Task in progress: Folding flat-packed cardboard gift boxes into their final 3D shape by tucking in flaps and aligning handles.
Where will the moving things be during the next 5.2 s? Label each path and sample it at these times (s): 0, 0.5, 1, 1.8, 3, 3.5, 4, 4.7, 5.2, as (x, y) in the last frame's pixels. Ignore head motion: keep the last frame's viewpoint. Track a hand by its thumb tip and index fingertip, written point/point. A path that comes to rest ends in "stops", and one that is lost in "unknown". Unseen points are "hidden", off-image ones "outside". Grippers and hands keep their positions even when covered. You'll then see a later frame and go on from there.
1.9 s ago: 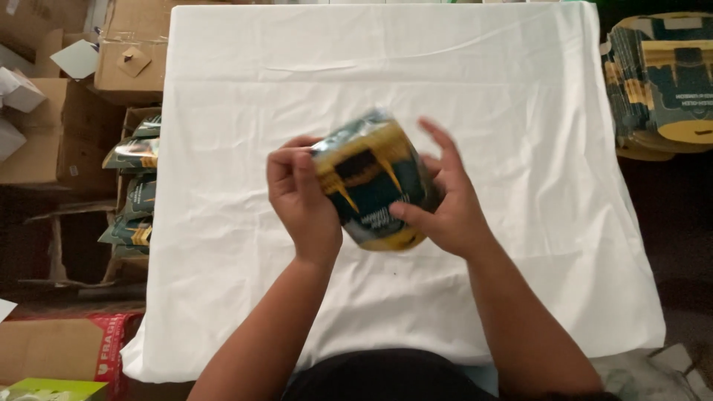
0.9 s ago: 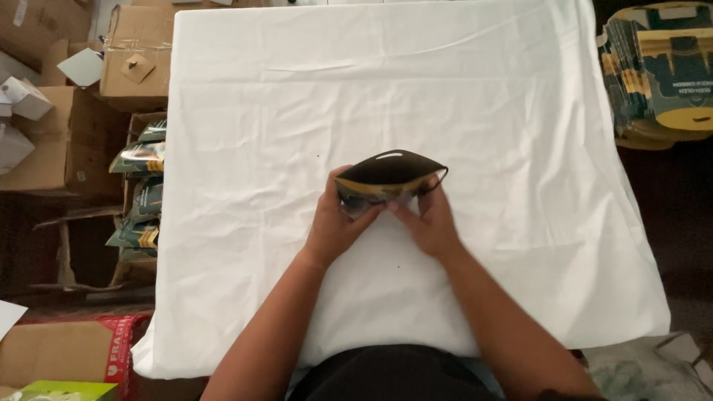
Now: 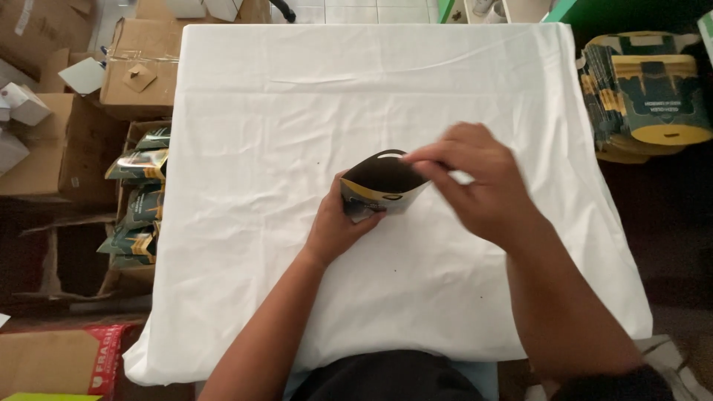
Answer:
green and gold gift box: (384, 187) (382, 186) (383, 191) (391, 187) (389, 190) (387, 186) (383, 191) (391, 189) (400, 188)
left hand: (385, 217)/(360, 173) (383, 216)/(360, 173) (388, 218)/(348, 166) (373, 197)/(382, 189) (363, 195)/(366, 193) (371, 189)/(360, 142) (375, 191)/(376, 177) (377, 197)/(380, 192) (387, 193)/(394, 191)
right hand: (412, 161)/(407, 159) (403, 202)/(400, 178) (406, 184)/(404, 175) (408, 193)/(405, 182) (417, 191)/(414, 176) (411, 199)/(423, 159) (408, 186)/(400, 178) (408, 191)/(412, 168) (430, 178)/(404, 170)

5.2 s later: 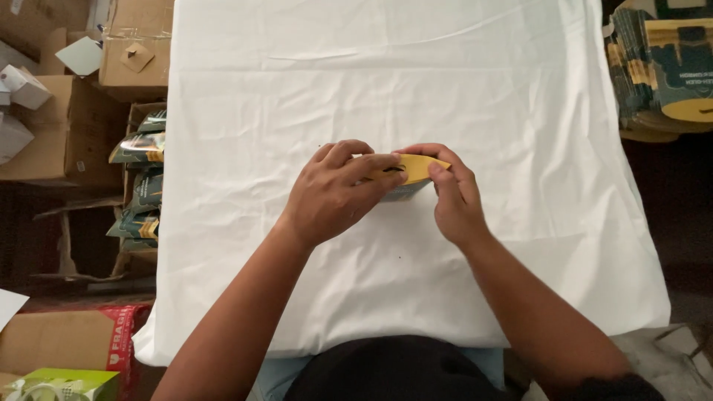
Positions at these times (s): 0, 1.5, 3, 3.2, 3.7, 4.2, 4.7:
green and gold gift box: (404, 175) (396, 196) (379, 175) (349, 178) (11, 173) (130, 190) (130, 186)
left hand: (391, 181)/(398, 179) (361, 174)/(380, 173) (415, 209)/(395, 179) (340, 184)/(344, 174) (46, 192)/outside (130, 199)/(102, 180) (398, 206)/(387, 157)
right hand: (436, 164)/(408, 155) (432, 77)/(433, 56) (386, 235)/(391, 171) (366, 259)/(355, 223) (394, 260)/(391, 242) (389, 262)/(389, 245) (389, 259)/(395, 244)

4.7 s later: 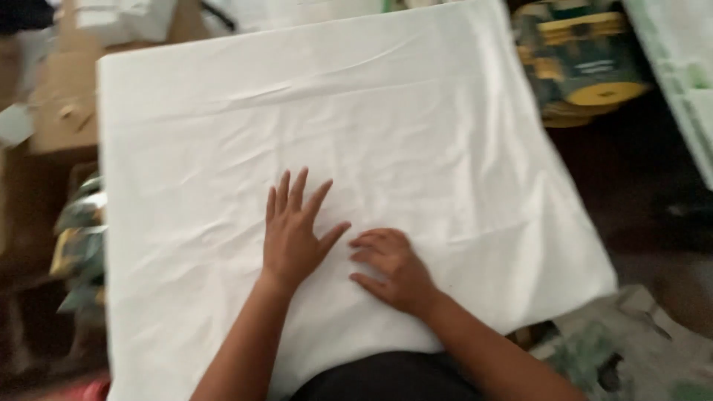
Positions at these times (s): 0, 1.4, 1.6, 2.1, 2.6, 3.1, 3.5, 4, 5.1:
green and gold gift box: (586, 56) (383, 121) (305, 197) (284, 194) (305, 222) (307, 214) (304, 223) (324, 231) (342, 232)
left hand: (348, 225)/(329, 181) (364, 236)/(320, 173) (356, 258)/(330, 197) (317, 212)/(309, 201) (342, 236)/(311, 223) (366, 228)/(275, 201) (353, 232)/(284, 218) (363, 231)/(317, 225) (354, 240)/(340, 216)
right hand: (349, 276)/(352, 261) (409, 168)/(415, 165) (322, 249)/(329, 240) (305, 212)/(280, 185) (314, 202)/(322, 197) (329, 231)/(336, 202) (320, 282)/(314, 221) (346, 310)/(326, 238) (365, 227)/(356, 258)

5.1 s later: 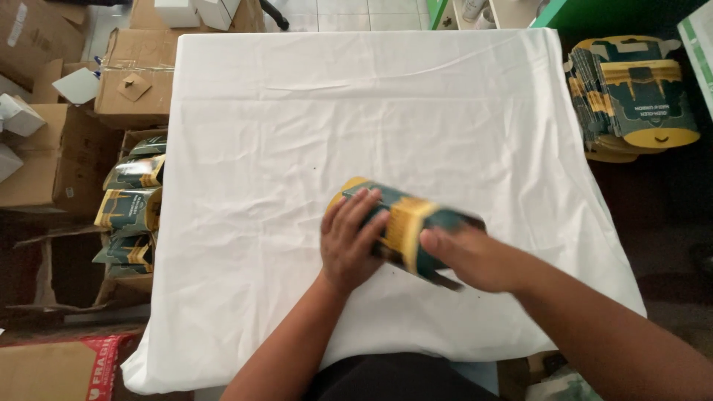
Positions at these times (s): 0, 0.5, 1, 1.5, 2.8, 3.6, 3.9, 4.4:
green and gold gift box: (403, 228) (382, 203) (399, 194) (384, 205) (367, 208) (371, 212) (362, 215) (361, 204)
left hand: (400, 239)/(391, 213) (407, 232)/(343, 188) (389, 214)/(407, 207) (368, 219)/(379, 196) (350, 219)/(354, 206) (350, 238)/(362, 213) (337, 228)/(338, 212) (377, 238)/(374, 201)
right hand: (423, 228)/(401, 256) (405, 230)/(394, 233) (417, 213)/(410, 227) (400, 222)/(410, 213) (378, 218)/(381, 207) (385, 222)/(386, 209) (382, 222)/(379, 215) (388, 253)/(385, 219)

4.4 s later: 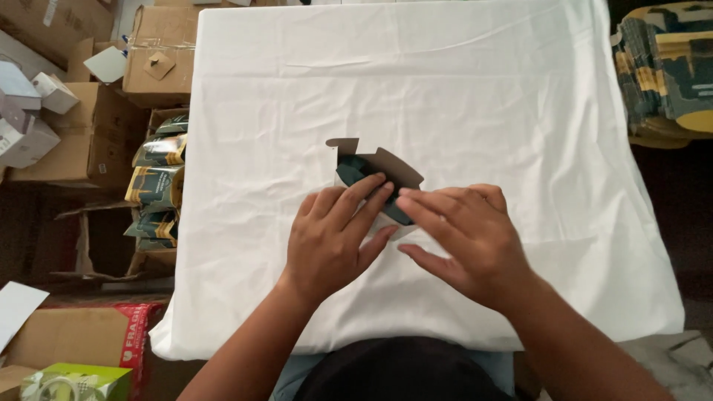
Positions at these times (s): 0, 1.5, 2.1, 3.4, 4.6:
green and gold gift box: (377, 186) (398, 194) (395, 193) (400, 206) (402, 210)
left hand: (392, 222)/(391, 183) (405, 239)/(396, 246) (405, 242)/(407, 223) (383, 218)/(380, 224) (374, 223)/(386, 226)
right hand: (403, 238)/(400, 202) (431, 226)/(422, 218) (414, 236)/(411, 224) (421, 226)/(426, 218) (413, 220)/(414, 220)

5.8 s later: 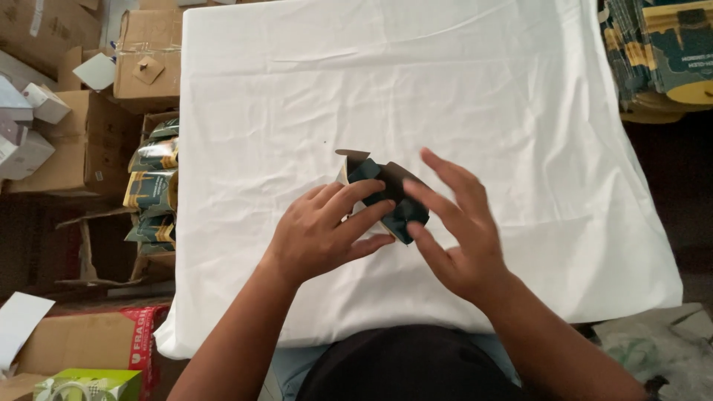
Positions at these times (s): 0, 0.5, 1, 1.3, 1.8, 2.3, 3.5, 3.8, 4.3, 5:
green and gold gift box: (384, 196) (373, 205) (375, 205) (374, 204) (371, 205) (375, 201) (371, 202) (380, 196) (376, 196) (370, 212)
left hand: (394, 232)/(391, 204) (383, 231)/(304, 170) (377, 224)/(353, 162) (377, 225)/(332, 184) (336, 212)/(349, 175) (325, 213)/(342, 183) (345, 217)/(346, 183) (353, 230)/(360, 195) (356, 224)/(367, 187) (361, 240)/(362, 202)
right hand: (410, 224)/(405, 180) (408, 229)/(402, 204) (403, 235)/(394, 205) (406, 229)/(397, 202) (403, 227)/(394, 200) (405, 220)/(393, 195) (357, 227)/(362, 211) (363, 228)/(360, 213) (364, 228)/(368, 220) (361, 241)/(377, 224)

